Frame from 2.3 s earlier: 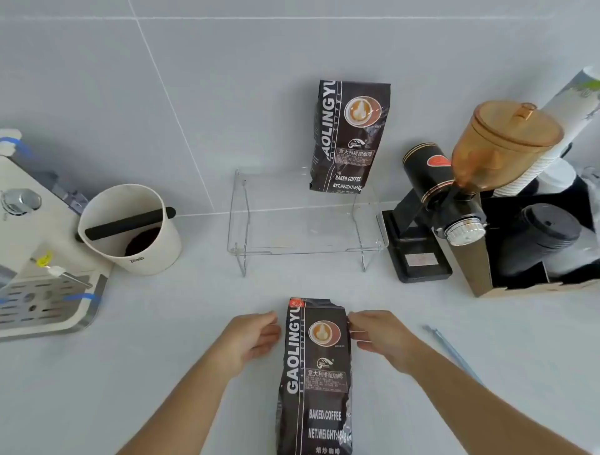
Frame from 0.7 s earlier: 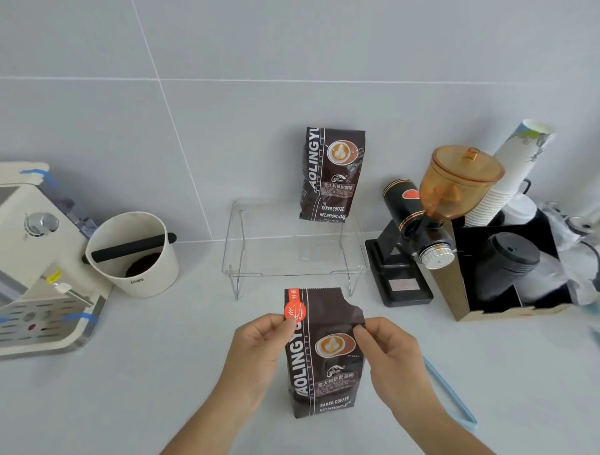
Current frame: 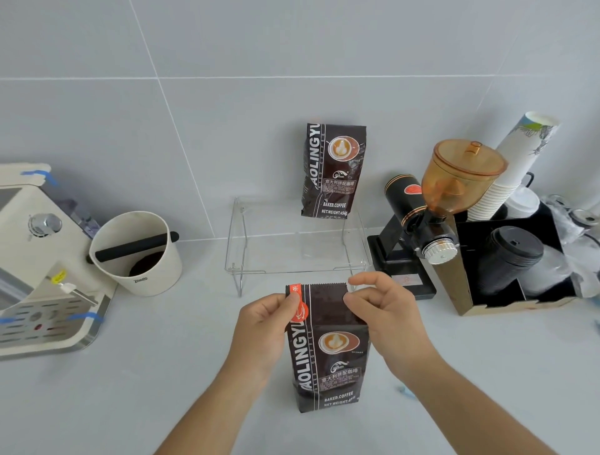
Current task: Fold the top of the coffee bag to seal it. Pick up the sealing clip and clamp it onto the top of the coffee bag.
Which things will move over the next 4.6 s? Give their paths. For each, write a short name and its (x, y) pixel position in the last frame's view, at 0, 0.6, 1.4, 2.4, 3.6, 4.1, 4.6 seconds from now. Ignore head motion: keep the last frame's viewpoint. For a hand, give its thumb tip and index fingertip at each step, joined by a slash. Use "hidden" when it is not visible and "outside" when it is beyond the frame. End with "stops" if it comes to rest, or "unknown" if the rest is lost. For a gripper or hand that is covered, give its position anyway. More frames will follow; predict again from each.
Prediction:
dark brown coffee bag: (328, 351) (327, 360) (323, 367) (319, 371) (327, 381) stops
light blue sealing clip: (406, 392) (406, 392) (406, 392) (406, 392) (406, 392) (466, 411) (458, 406)
left hand: (298, 294)/(308, 313) (303, 320)/(303, 292) (297, 322)/(304, 310) (302, 342)/(307, 343) (291, 355)/(297, 351) (290, 354)/(301, 349) (289, 350)/(300, 345)
right hand: (345, 296)/(347, 286) (333, 318)/(327, 293) (333, 314)/(326, 311) (330, 339)/(324, 340) (453, 376)/(445, 379) (479, 407)/(475, 417) (464, 388)/(461, 400)

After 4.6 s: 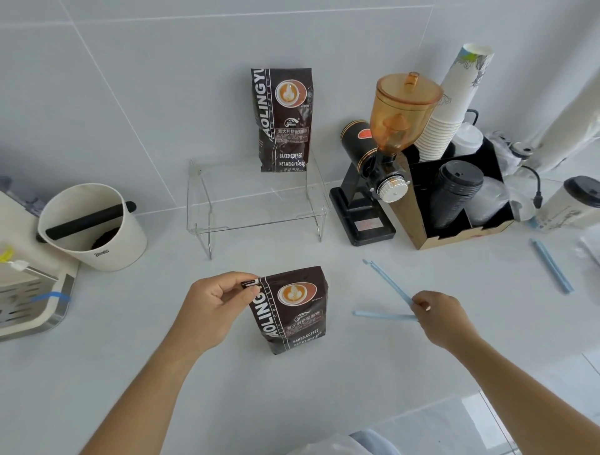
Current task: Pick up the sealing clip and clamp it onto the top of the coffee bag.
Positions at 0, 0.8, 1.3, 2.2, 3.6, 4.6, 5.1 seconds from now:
light blue sealing clip: (395, 298) (307, 266) (273, 263) (270, 269) (234, 264) (233, 263) (234, 255)
left hand: (255, 289)/(263, 282) (254, 276)/(265, 266) (252, 271)/(238, 230) (254, 276)/(256, 267) (242, 287)/(250, 269) (239, 286)/(247, 278) (241, 286)/(248, 267)
right hand: (419, 306)/(417, 316) (344, 256)/(339, 257) (323, 252)/(314, 257) (330, 266)/(310, 258) (311, 270)/(306, 261) (313, 270)/(309, 260) (311, 267)/(302, 251)

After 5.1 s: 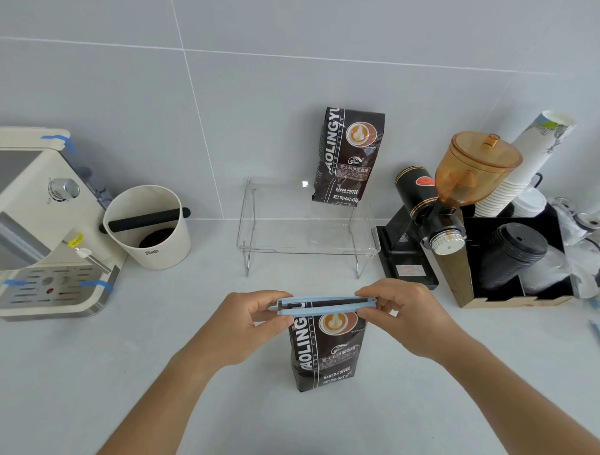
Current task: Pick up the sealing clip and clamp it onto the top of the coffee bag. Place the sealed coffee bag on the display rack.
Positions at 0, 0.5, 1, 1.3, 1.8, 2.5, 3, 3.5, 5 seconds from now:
dark brown coffee bag: (327, 343) (326, 344) (328, 345) (328, 347) (329, 349) (330, 347) (329, 348) (328, 346) (310, 288)
light blue sealing clip: (324, 306) (324, 307) (326, 308) (326, 311) (327, 314) (329, 311) (328, 311) (325, 307) (303, 221)
left hand: (287, 318)/(301, 301) (286, 317)/(299, 306) (287, 317)/(293, 305) (286, 317)/(285, 315) (289, 319)/(270, 325) (299, 315)/(302, 310) (312, 316)/(314, 305) (309, 312)/(314, 304) (287, 295)/(292, 278)
right hand: (360, 312)/(353, 293) (358, 309)/(351, 292) (357, 314)/(354, 297) (360, 316)/(354, 302) (360, 318)/(355, 304) (362, 315)/(357, 304) (359, 314)/(355, 307) (353, 344)/(344, 307) (331, 294)/(333, 272)

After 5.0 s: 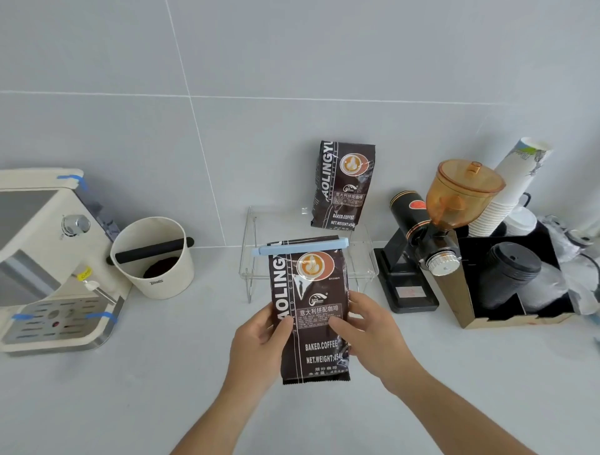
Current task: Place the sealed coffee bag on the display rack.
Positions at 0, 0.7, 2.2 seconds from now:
dark brown coffee bag: (311, 311) (281, 187) (278, 181)
light blue sealing clip: (302, 247) (276, 128) (275, 141)
left hand: (289, 319)/(293, 302) (261, 199)/(265, 179) (262, 198)/(261, 179)
right hand: (332, 317)/(333, 295) (301, 202)/(295, 176) (294, 197)/(287, 175)

